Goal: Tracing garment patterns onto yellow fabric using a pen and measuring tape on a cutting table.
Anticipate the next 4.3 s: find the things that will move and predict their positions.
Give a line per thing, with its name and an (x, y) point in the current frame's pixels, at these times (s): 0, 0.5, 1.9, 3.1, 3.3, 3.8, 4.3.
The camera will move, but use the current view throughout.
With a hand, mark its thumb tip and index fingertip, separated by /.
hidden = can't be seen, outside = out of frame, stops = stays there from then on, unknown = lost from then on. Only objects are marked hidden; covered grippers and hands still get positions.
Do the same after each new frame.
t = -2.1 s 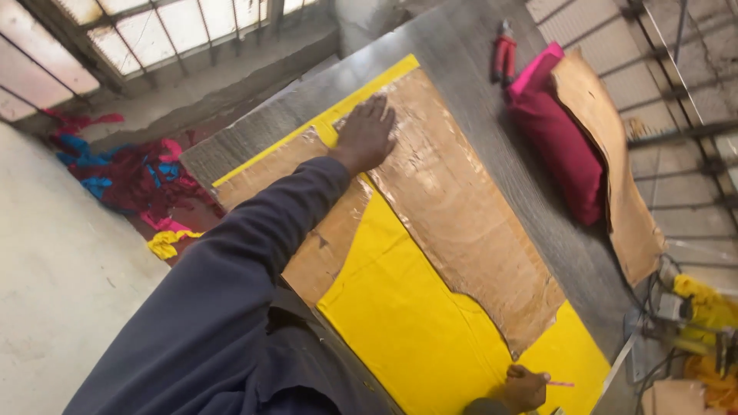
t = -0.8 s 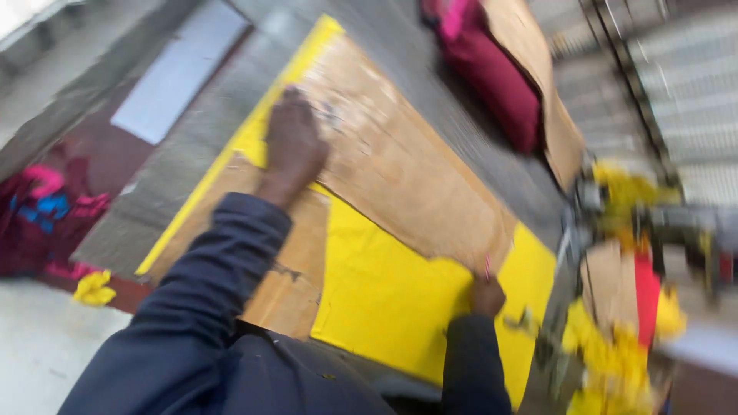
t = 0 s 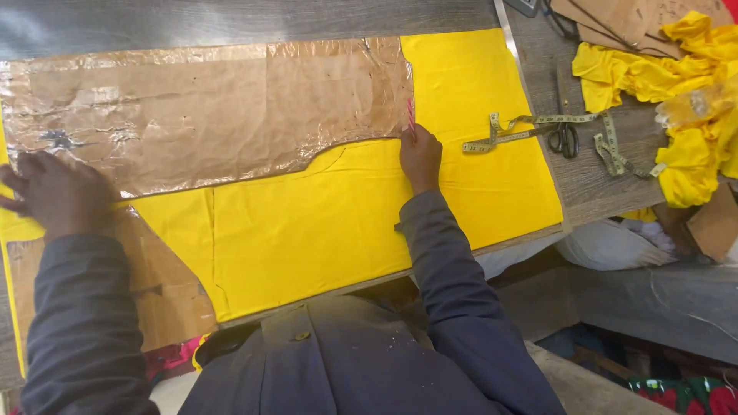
pink striped pen: (411, 115) (463, 139) (402, 137) (402, 134) (403, 134) (376, 141) (257, 169)
long taped cardboard pattern: (213, 115) (210, 118) (231, 127) (212, 114) (219, 118) (188, 145) (188, 145)
left hand: (84, 166)/(46, 156) (308, 175)/(309, 161) (20, 216)/(7, 207) (13, 203)/(15, 208) (18, 205)/(19, 209) (179, 172)/(168, 157) (233, 164)/(186, 134)
right hand: (403, 126)/(400, 139) (462, 128)/(438, 138) (402, 140)/(401, 142) (401, 138)/(401, 137) (405, 141)/(403, 141) (369, 138)/(354, 146) (237, 174)/(238, 179)

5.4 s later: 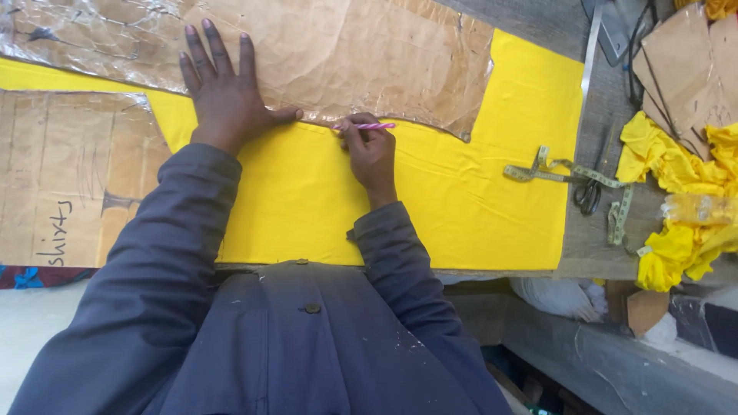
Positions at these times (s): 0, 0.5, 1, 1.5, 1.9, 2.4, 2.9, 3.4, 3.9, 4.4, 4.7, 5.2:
pink striped pen: (366, 127) (389, 130) (387, 126) (399, 116) (424, 109) (434, 123) (478, 134) (483, 138) (492, 151) (502, 149) (496, 168) (202, 104)
left hand: (299, 112)/(242, 31) (301, 115)/(242, 32) (322, 106)/(311, 65) (362, 112)/(354, 64) (362, 113)/(353, 65) (362, 115)/(352, 66) (360, 113)/(351, 62) (360, 113)/(352, 68) (361, 113)/(353, 68) (280, 112)/(276, 92) (53, 156)/(59, 138) (33, 76)/(49, 76)
right hand: (350, 121)/(346, 124) (373, 124)/(366, 128) (374, 122)/(367, 131) (384, 112)/(379, 116) (406, 103)/(399, 111) (421, 116)/(414, 120) (462, 121)/(447, 134) (470, 131)/(463, 134) (482, 138)/(474, 140) (494, 138)/(481, 143) (485, 147)/(473, 143) (180, 96)/(180, 98)

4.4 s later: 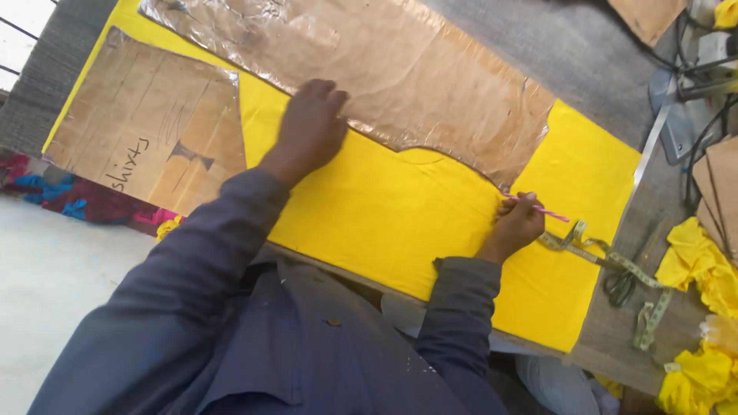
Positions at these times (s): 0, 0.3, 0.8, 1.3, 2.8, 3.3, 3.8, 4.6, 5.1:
pink striped pen: (536, 207) (526, 217) (282, 93) (223, 53) outside outside outside outside outside
left hand: (341, 120)/(343, 102) (155, 100)/(165, 88) (164, 39)/(175, 43) (169, 13)/outside (167, 2)/outside (157, 3)/outside (125, 3)/outside (119, 1)/outside outside
right hand: (531, 195)/(517, 197) (519, 194)/(509, 189) (266, 82)/(265, 84) (212, 46)/(216, 51) outside outside outside outside outside

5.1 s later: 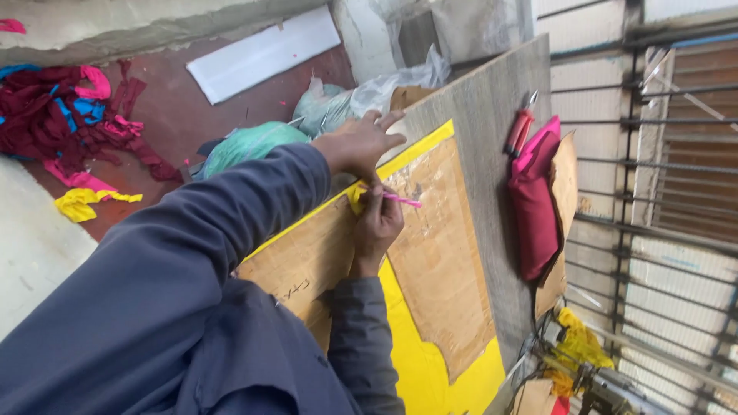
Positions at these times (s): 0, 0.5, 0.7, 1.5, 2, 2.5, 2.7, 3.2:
pink striped pen: (394, 197) (413, 219) (425, 225) (402, 207) (419, 271) (427, 400) (417, 404) outside
left hand: (379, 195)/(402, 143) (376, 189)/(401, 145) (373, 171)/(394, 143) (360, 253)/(368, 234) (365, 247)/(373, 230) (365, 247)/(379, 229) (372, 254)/(386, 241) (380, 262)/(388, 257)
right hand: (382, 188)/(369, 190) (404, 205)/(391, 204) (416, 214)/(401, 215) (386, 195)/(385, 189) (415, 254)/(401, 254) (424, 391)/(405, 383) (417, 399)/(396, 381) outside

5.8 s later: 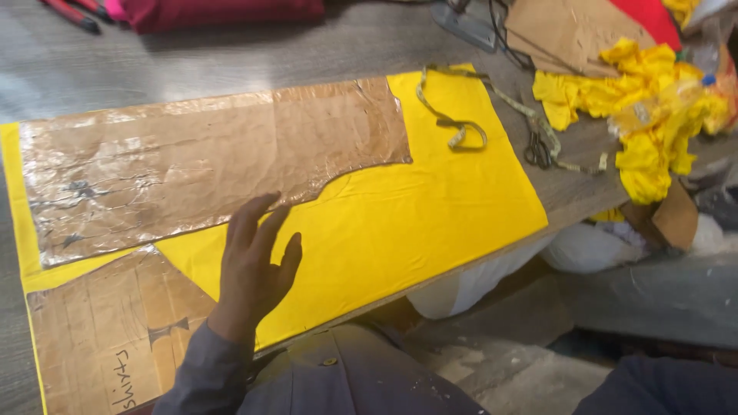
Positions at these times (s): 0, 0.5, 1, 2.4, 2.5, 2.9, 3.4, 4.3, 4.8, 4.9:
pink striped pen: hidden hidden (292, 93) outside outside (3, 214) (9, 214) (0, 192) (211, 250) (222, 250)
long metal ruler: hidden (284, 136) (218, 249) (92, 300) (90, 299) (89, 299) (99, 310) (82, 337) (22, 372) (29, 344)
left hand: (292, 235)/(288, 207) outside outside (42, 379)/(12, 378) (41, 379)/(11, 378) (51, 373)/(19, 373) (46, 377)/(26, 369) (50, 375)/(27, 380) outside outside

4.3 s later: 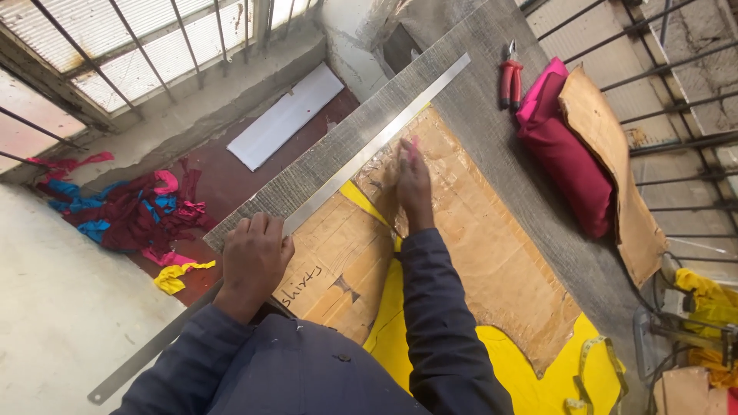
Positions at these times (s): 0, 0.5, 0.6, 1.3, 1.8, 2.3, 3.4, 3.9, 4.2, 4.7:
pink striped pen: (413, 150) (455, 319) (459, 328) (387, 349) outside outside (525, 414) (393, 356) (384, 348) (377, 351)
long metal ruler: (294, 221) (268, 209) (292, 203) (531, 275) outside outside hidden hidden hidden hidden
left hand: (287, 240)/(278, 227) (266, 219)/(259, 219) (277, 206)/(272, 207) (473, 327)/(471, 317) outside/(540, 399) (405, 322)/(406, 303) (395, 336)/(400, 334) (284, 275)/(277, 257) (274, 265)/(275, 241) (271, 259)/(276, 242)
right hand: (403, 155)/(400, 141) (443, 312)/(424, 301) (450, 322)/(429, 310) (376, 357)/(375, 334) outside outside (526, 414)/(512, 404) (380, 359)/(381, 352) (364, 343)/(374, 345) (358, 344)/(360, 349)

